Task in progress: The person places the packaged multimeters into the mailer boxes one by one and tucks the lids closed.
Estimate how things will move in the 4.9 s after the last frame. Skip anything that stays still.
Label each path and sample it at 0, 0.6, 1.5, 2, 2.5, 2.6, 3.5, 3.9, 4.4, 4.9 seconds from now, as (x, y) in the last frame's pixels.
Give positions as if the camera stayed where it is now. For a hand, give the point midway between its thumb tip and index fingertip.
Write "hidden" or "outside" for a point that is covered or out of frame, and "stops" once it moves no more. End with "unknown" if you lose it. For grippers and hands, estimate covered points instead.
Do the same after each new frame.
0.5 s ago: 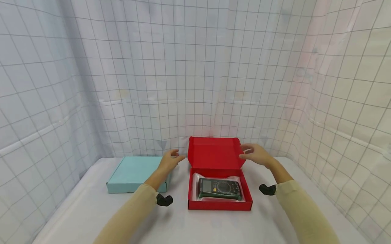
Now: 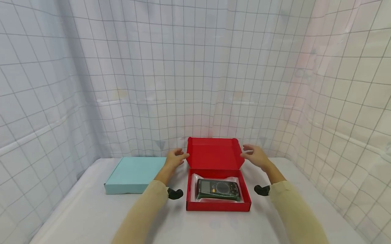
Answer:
left hand: (179, 151) (184, 154) (186, 153) (186, 153) (186, 154) (186, 154) (187, 158) (187, 159) (187, 160) (186, 163)
right hand: (235, 150) (233, 155) (231, 155) (232, 154) (234, 155) (234, 156) (232, 159) (233, 160) (233, 161) (233, 164)

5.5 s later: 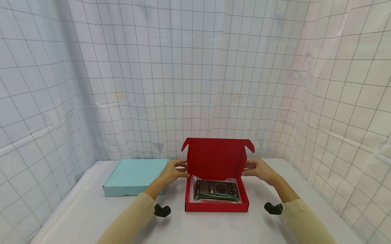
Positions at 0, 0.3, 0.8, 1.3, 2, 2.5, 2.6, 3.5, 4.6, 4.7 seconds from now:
red mailer box: (217, 176) (217, 177) (217, 185) (217, 186) (217, 189) stops
left hand: (184, 167) (183, 169) (181, 171) (183, 170) (182, 173) (183, 176) (183, 177) (184, 179) (182, 183) (182, 183)
right hand: (233, 168) (234, 168) (235, 172) (236, 170) (236, 174) (236, 176) (236, 177) (237, 179) (236, 183) (236, 184)

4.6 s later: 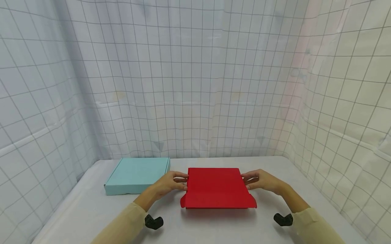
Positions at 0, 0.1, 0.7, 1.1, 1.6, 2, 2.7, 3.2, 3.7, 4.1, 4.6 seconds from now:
left hand: (183, 181) (183, 182) (183, 182) (183, 182) (182, 182) (179, 180) (179, 198) (178, 205) stops
right hand: (237, 181) (237, 182) (236, 182) (236, 183) (235, 177) (230, 178) (216, 193) (216, 195) stops

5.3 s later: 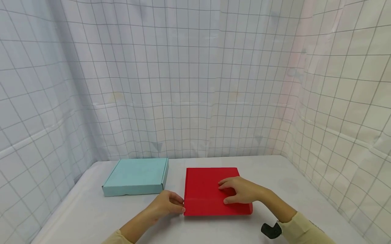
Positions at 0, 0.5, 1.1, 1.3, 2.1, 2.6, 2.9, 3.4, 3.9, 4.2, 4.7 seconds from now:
left hand: (178, 206) (179, 200) (191, 192) (191, 194) (191, 196) (191, 196) (191, 195) (191, 196) stops
right hand: (215, 195) (216, 194) (226, 191) (230, 190) (241, 203) (240, 200) (240, 201) (239, 202) (235, 195) (231, 198) (229, 198)

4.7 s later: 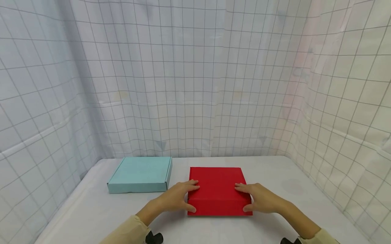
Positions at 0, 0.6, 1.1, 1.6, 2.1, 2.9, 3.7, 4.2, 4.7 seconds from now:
red mailer box: (219, 191) (218, 191) (219, 190) (219, 190) (219, 190) (218, 188) (219, 188) (217, 185) (216, 177)
left hand: (193, 197) (192, 198) (193, 198) (193, 198) (193, 198) (192, 197) (192, 196) (189, 190) (187, 181)
right hand: (232, 198) (231, 198) (232, 197) (232, 198) (232, 198) (232, 198) (232, 197) (234, 189) (231, 182)

